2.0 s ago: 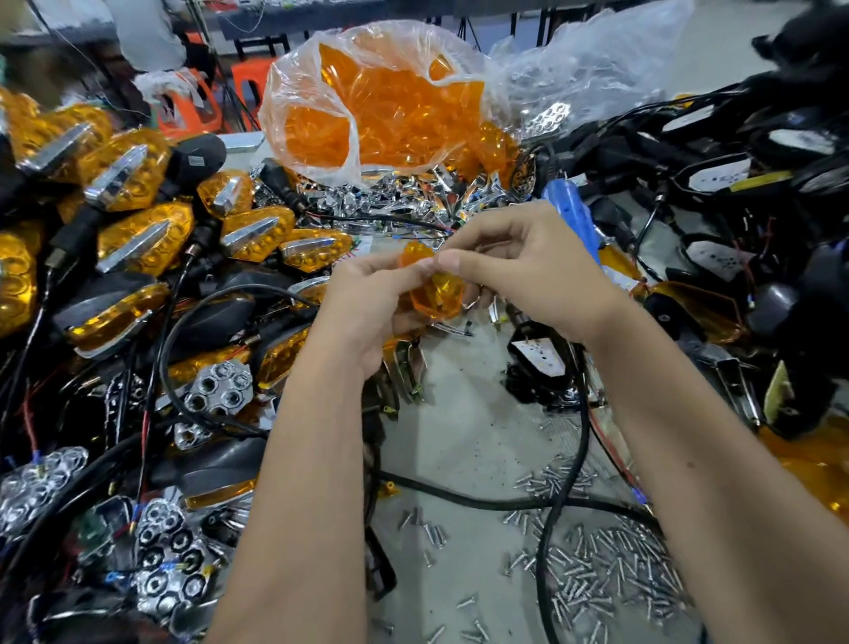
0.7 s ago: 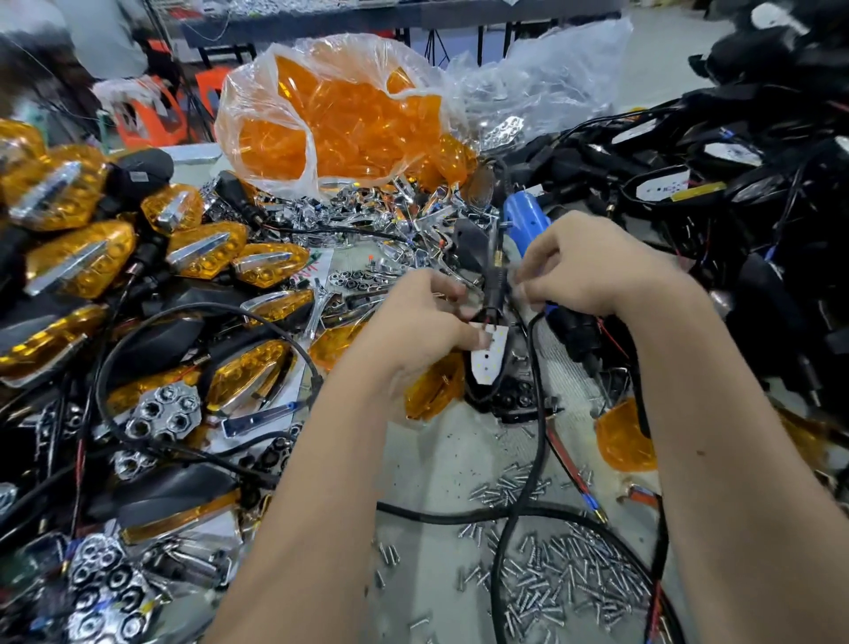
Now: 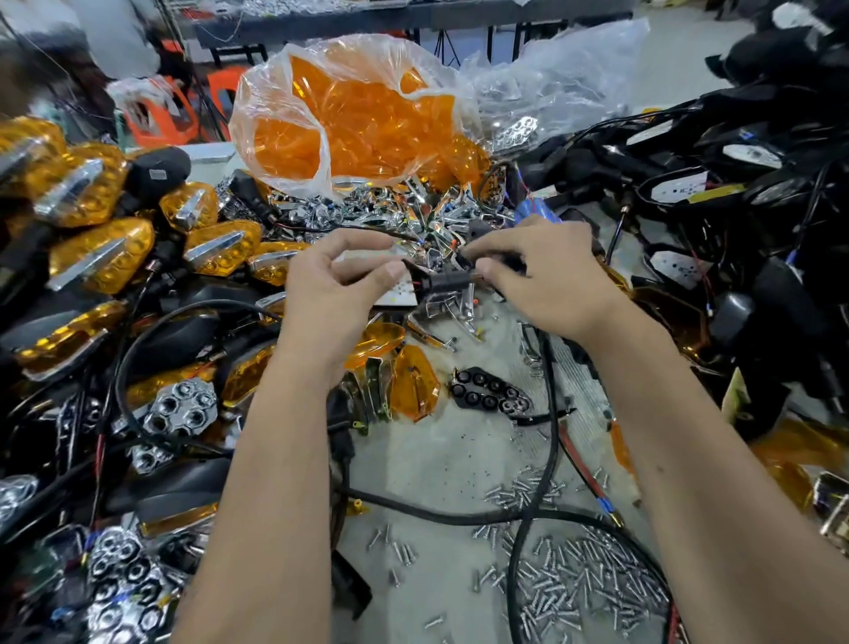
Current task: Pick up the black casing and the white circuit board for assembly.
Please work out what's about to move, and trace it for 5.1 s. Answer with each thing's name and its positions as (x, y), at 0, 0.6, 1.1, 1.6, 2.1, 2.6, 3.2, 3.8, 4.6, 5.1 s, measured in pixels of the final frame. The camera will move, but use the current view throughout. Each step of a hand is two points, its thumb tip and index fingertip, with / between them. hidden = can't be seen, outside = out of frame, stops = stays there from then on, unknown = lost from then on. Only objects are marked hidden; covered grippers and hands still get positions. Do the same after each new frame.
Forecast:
black lamp casing with white circuit board and cable: (401, 284) (374, 250) (432, 293) (436, 273) (436, 263) (431, 262) (428, 262) (431, 264) (435, 297) (437, 299)
left hand: (401, 266)/(392, 244) (378, 250)/(394, 248) (446, 301)/(448, 304) (435, 289)/(436, 295) (445, 268)/(434, 287) (437, 265)/(426, 293) (433, 266)/(432, 289) (445, 263)/(440, 289) (444, 273)/(468, 297) (443, 275)/(467, 295)
right hand: (483, 259)/(463, 253) (437, 309)/(459, 337) (440, 235)/(433, 268) (451, 241)/(446, 245) (460, 229)/(450, 235) (453, 222)/(442, 235) (453, 223)/(438, 232) (452, 225)/(438, 229) (445, 259)/(442, 255) (454, 261)/(441, 255)

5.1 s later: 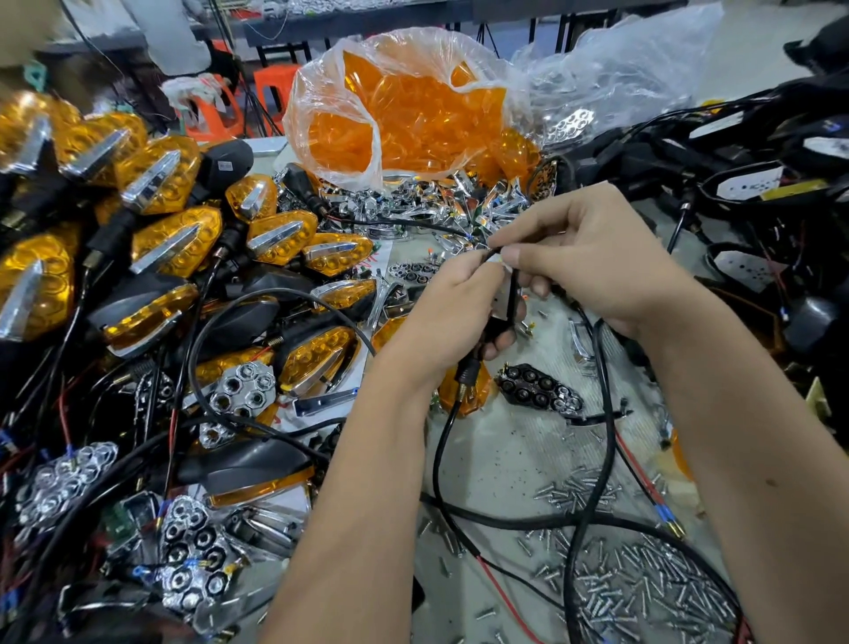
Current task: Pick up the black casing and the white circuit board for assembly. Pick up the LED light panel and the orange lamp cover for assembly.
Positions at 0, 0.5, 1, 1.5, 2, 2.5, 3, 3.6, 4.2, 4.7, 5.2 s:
black lamp casing with white circuit board and cable: (496, 292) (360, 267) (362, 266) (427, 274) (467, 305) (464, 309) (461, 307) (466, 294) (470, 291) (496, 270) (489, 253)
chrome LED reflector panel: (411, 275) (411, 275) (430, 282) (521, 242) (468, 286) (456, 296) (456, 293) (463, 281) (467, 277) (504, 254) (494, 243)
left hand: (499, 269)/(523, 290) (349, 256)/(365, 255) (346, 254)/(359, 252) (419, 258)/(437, 262) (467, 262)/(485, 271) (462, 256)/(493, 274) (455, 265)/(484, 272) (460, 227)/(493, 241) (452, 221)/(496, 241) (502, 271)/(483, 260) (476, 262)/(475, 247)
right hand: (510, 255)/(497, 249) (469, 261)/(457, 262) (446, 274)/(443, 270) (501, 197)/(545, 207) (465, 249)/(473, 235) (453, 287)/(441, 247) (456, 287)/(452, 254) (456, 272)/(462, 216) (462, 269)/(466, 233) (500, 248)/(508, 215) (516, 211)/(501, 218)

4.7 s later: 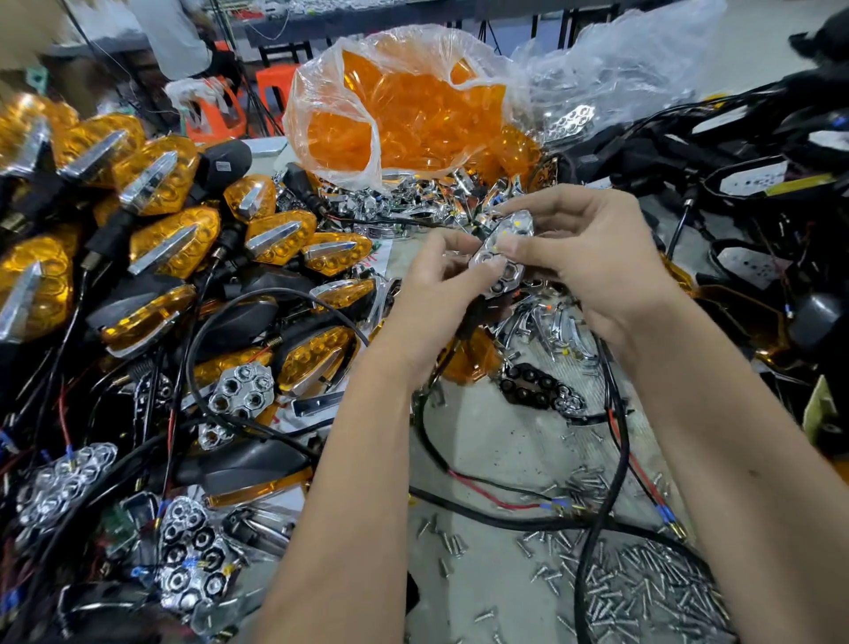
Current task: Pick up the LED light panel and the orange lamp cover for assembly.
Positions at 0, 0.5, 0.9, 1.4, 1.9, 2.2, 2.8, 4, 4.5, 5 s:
orange lamp cover with chrome trim: (470, 355) (470, 355) (470, 355) (470, 355) (470, 355) (470, 355) (470, 355) (501, 236) (477, 238) (451, 243)
black lamp casing with white circuit board and cable: (495, 268) (487, 251) (487, 253) (484, 252) (486, 258) (486, 259) (462, 304) (417, 277) (423, 278) (435, 281)
chrome LED reflector panel: (501, 252) (493, 241) (491, 244) (487, 242) (488, 250) (490, 251) (470, 294) (416, 265) (419, 266) (434, 268)
left hand: (501, 269)/(482, 258) (475, 260)/(473, 245) (472, 262)/(471, 230) (466, 260)/(467, 232) (471, 262)/(476, 241) (479, 259)/(475, 250) (478, 263)/(498, 259) (415, 246)/(422, 242) (412, 246)/(424, 242) (422, 247)/(444, 228)
right hand: (499, 246)/(507, 213) (514, 209)/(500, 216) (503, 213)/(500, 208) (500, 213)/(491, 214) (503, 210)/(498, 215) (502, 211)/(497, 207) (479, 240)/(469, 251) (522, 262)/(511, 234) (487, 222)/(461, 223) (452, 225)/(451, 183)

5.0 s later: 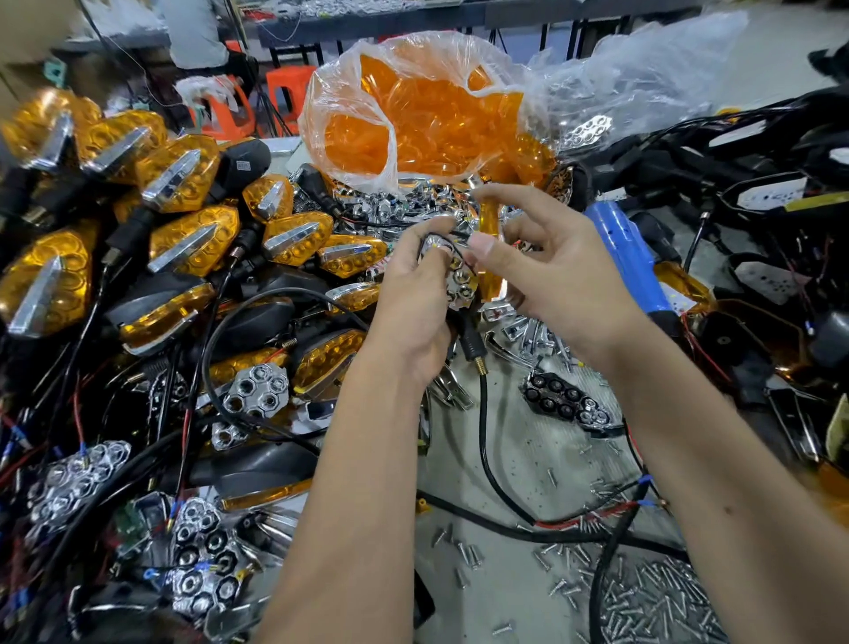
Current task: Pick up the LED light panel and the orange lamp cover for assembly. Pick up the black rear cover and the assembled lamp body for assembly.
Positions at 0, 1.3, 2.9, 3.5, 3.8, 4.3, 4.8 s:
orange lamp cover with chrome trim: (491, 252) (479, 274) (408, 308) (471, 300) (475, 309) (458, 302) (431, 280)
black lamp casing with white circuit board and cable: (452, 287) (471, 299) (430, 292) (470, 322) (473, 333) (467, 331) (432, 301)
left hand: (440, 253)/(463, 234) (410, 204)/(503, 243) (300, 232)/(350, 265) (387, 193)/(470, 264) (398, 180)/(461, 271) (389, 223)/(428, 272) (335, 247)/(394, 265)
right hand: (476, 233)/(475, 190) (453, 265)/(463, 212) (412, 304)/(394, 284) (473, 277)/(458, 298) (473, 287)/(463, 305) (462, 261)/(455, 297) (444, 327)/(421, 264)

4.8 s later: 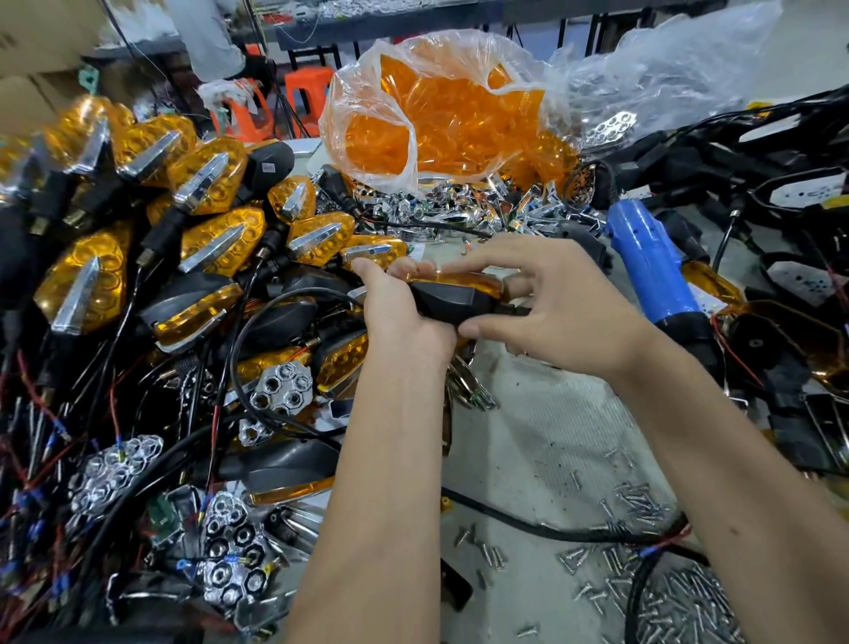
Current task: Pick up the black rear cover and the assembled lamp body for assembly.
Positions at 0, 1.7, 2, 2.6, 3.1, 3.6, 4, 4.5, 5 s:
orange lamp cover with chrome trim: (454, 280) (434, 271) (442, 298) (436, 311) (438, 299) (453, 300) (472, 270) hidden hidden
black lamp casing with white circuit board and cable: (454, 301) (432, 292) (458, 276) (459, 293) (460, 290) (476, 297) (491, 254) (376, 253) (445, 273)
left hand: (357, 247)/(416, 265) (323, 244)/(393, 259) (335, 214)/(430, 236) (343, 226)/(415, 265) (349, 231)/(408, 268) (369, 214)/(425, 274) (501, 213)/(494, 249) (346, 210)/(396, 229) (420, 233)/(465, 254)
right hand: (466, 327)/(444, 264) (452, 314)/(430, 266) (488, 260)/(466, 319) (480, 272)/(470, 330) (443, 325)/(456, 314) (452, 328)/(463, 322) (478, 312)/(486, 262) (582, 453)/(571, 435) (583, 443)/(576, 453)

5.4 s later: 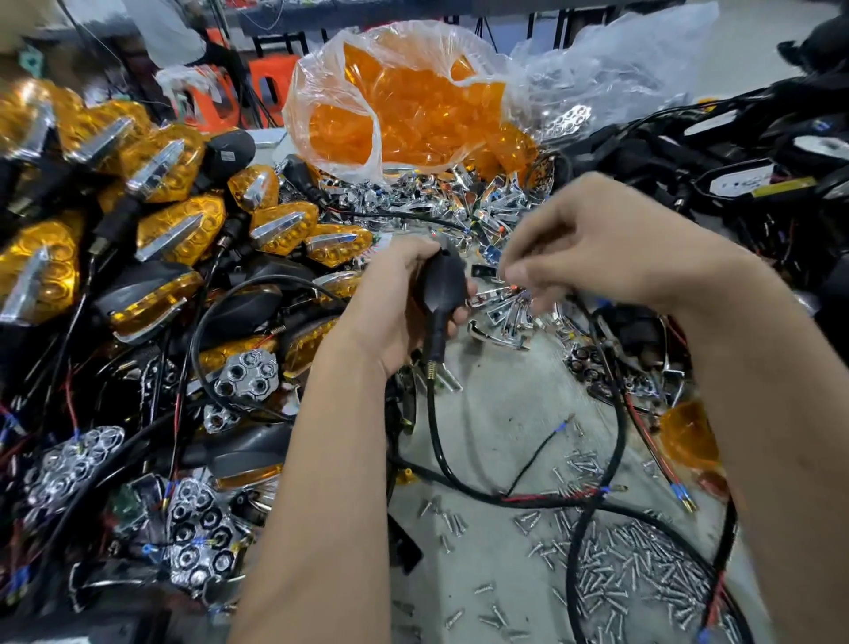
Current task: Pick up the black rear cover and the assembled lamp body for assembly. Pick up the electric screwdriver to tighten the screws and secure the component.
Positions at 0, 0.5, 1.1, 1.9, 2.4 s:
black lamp casing with white circuit board and cable: (442, 283) (453, 280) (454, 282) (457, 280) (458, 267)
small silver screw: (503, 279) (469, 261) (471, 262) (471, 256) (461, 250)
blue electric screwdriver: (612, 285) (612, 285) (612, 285) (612, 285) (600, 247)
left hand: (439, 246)/(462, 269) (443, 238)/(481, 267) (442, 244)/(476, 273) (444, 241)/(482, 276) (450, 226)/(484, 243)
right hand: (510, 276)/(506, 278) (473, 265)/(474, 257) (475, 266)/(473, 261) (476, 259)/(483, 258) (566, 270)/(631, 242)

